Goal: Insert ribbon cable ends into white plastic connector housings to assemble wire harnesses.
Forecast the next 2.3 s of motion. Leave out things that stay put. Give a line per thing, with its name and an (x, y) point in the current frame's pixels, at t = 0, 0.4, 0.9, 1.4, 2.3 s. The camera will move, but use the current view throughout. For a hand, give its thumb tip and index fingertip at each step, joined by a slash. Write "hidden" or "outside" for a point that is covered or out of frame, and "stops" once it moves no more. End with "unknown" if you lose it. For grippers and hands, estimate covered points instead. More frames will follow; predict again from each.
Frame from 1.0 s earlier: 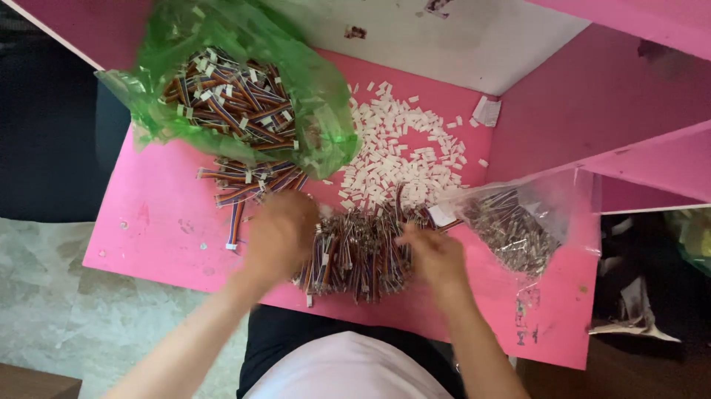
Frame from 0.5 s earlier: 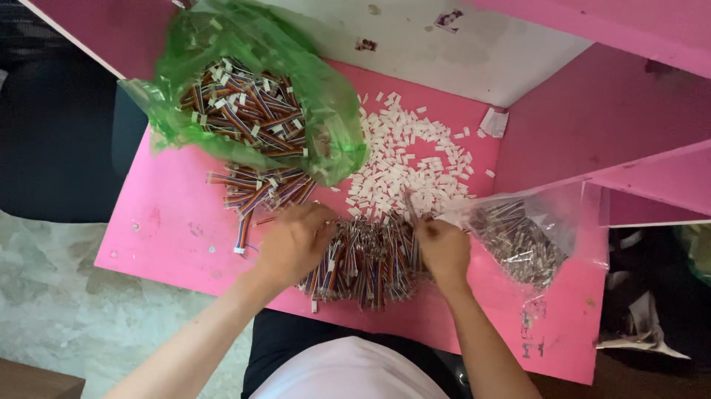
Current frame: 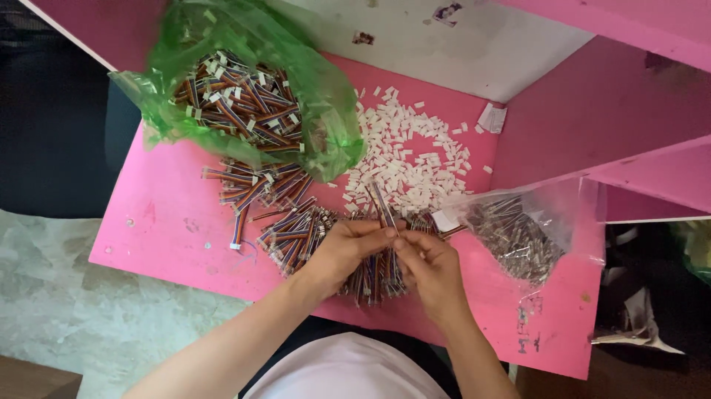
multicolored ribbon cable: (383, 213) (380, 228) (376, 287) (362, 275) (363, 284)
white plastic connector housing: hidden hidden hidden (389, 248) (397, 270)
left hand: (390, 233)/(400, 234) (383, 229)/(397, 232) (394, 265)/(408, 271) (378, 258)/(392, 257) (381, 280)/(387, 287)
right hand: (400, 243)/(393, 239) (392, 260)/(386, 260) (400, 244)/(387, 247) (419, 243)/(397, 229) (405, 275)/(388, 263)

